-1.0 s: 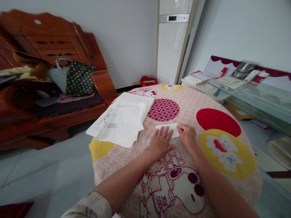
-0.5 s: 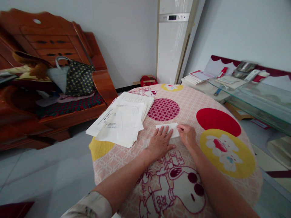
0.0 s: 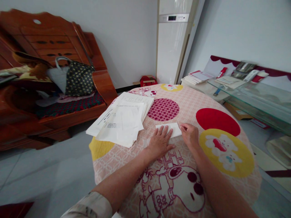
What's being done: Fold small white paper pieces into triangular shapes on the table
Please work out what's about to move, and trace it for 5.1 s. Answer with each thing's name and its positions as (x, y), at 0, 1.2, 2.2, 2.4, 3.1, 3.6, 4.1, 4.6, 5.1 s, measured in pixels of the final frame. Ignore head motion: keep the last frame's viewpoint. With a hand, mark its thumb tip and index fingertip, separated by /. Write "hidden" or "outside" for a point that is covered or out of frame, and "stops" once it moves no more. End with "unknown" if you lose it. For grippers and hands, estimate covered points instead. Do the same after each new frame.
small folded white paper: (170, 130) (171, 130) (167, 130) (168, 131) (169, 132) (169, 143) (169, 144) (168, 142) (177, 134)
left hand: (175, 146)/(172, 131) (175, 146)/(171, 130) (162, 146)/(160, 143) (163, 141)/(161, 137) (163, 131)/(165, 132) (166, 134)/(167, 135) (164, 136)/(167, 138) (163, 133)/(164, 135) (156, 125)/(155, 127)
right hand: (182, 126)/(178, 127) (184, 133)/(181, 134) (178, 136)/(174, 135) (176, 135)/(172, 135) (174, 133)/(172, 135) (173, 136)/(171, 139) (176, 138)/(173, 140) (175, 134)/(174, 134) (185, 126)/(185, 128)

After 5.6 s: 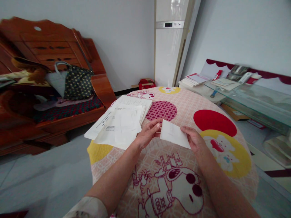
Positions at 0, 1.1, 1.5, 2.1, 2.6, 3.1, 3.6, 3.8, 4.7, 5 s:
small folded white paper: (174, 134) (174, 139) (179, 146) (169, 134) (172, 137) (173, 137) (170, 138) (170, 139) (174, 138) (175, 138)
left hand: (162, 125)/(165, 120) (164, 135)/(168, 128) (168, 139)/(169, 135) (157, 131)/(159, 128) (158, 135)/(162, 121) (153, 136)/(166, 134) (158, 147)/(169, 146) (157, 146)/(167, 148) (166, 136)/(165, 136) (166, 137)/(165, 137)
right hand: (180, 129)/(181, 130) (174, 135)/(175, 137) (178, 137)/(180, 138) (183, 123)/(176, 124) (185, 136)/(179, 124) (183, 133)/(178, 120) (177, 140)/(172, 138) (177, 145)/(173, 143) unknown

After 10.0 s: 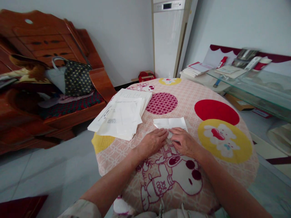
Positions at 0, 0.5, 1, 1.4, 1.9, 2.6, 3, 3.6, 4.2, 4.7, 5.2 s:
left hand: (165, 142)/(168, 135) (162, 137)/(164, 127) (164, 137)/(167, 129) (164, 137)/(167, 129) (165, 140)/(171, 136) (163, 142)/(172, 142) (162, 143)/(172, 143) (164, 143)/(174, 139) (163, 143)/(174, 140) (166, 141)/(174, 137) (166, 141)/(174, 136)
right hand: (174, 142)/(172, 145) (174, 141)/(172, 145) (169, 141)/(166, 138) (173, 143)/(173, 145) (178, 141)/(172, 139) (184, 138)/(177, 138) (178, 128)/(179, 130) (171, 126)/(172, 128) stops

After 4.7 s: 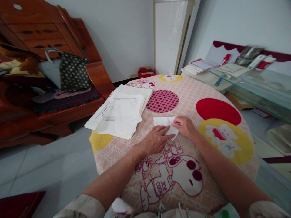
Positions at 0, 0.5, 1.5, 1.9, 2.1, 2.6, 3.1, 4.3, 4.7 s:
left hand: (167, 140)/(175, 136) (167, 140)/(175, 135) (167, 141)/(175, 135) (167, 141)/(175, 135) (167, 141)/(175, 135) (167, 141)/(175, 135) (167, 141)/(175, 135) (173, 138)/(173, 134) (173, 139)/(174, 134)
right hand: (173, 124)/(174, 126) (172, 124)/(174, 126) (172, 123)/(174, 126) (176, 122)/(174, 122) (179, 123)/(176, 121) (180, 121)/(178, 122) (177, 133)/(177, 131) (180, 126)/(180, 125) (181, 124)/(180, 125)

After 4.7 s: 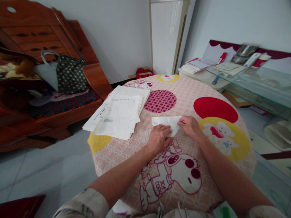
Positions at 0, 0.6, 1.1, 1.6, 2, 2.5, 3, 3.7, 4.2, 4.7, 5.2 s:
left hand: (172, 138)/(172, 133) (171, 138)/(174, 132) (171, 138)/(174, 132) (171, 138)/(174, 132) (171, 138)/(173, 132) (171, 138)/(173, 132) (171, 138)/(175, 134) (171, 143)/(173, 142) (172, 142)/(174, 141) (162, 130)/(165, 120) (154, 130)/(160, 129)
right hand: (179, 123)/(178, 124) (179, 122)/(178, 124) (178, 123)/(178, 124) (179, 125)/(177, 124) (180, 127)/(178, 125) (184, 118)/(183, 117) (178, 126)/(176, 112) (183, 122)/(180, 114) (183, 118)/(181, 113) (184, 118)/(183, 116) (184, 116)/(182, 113)

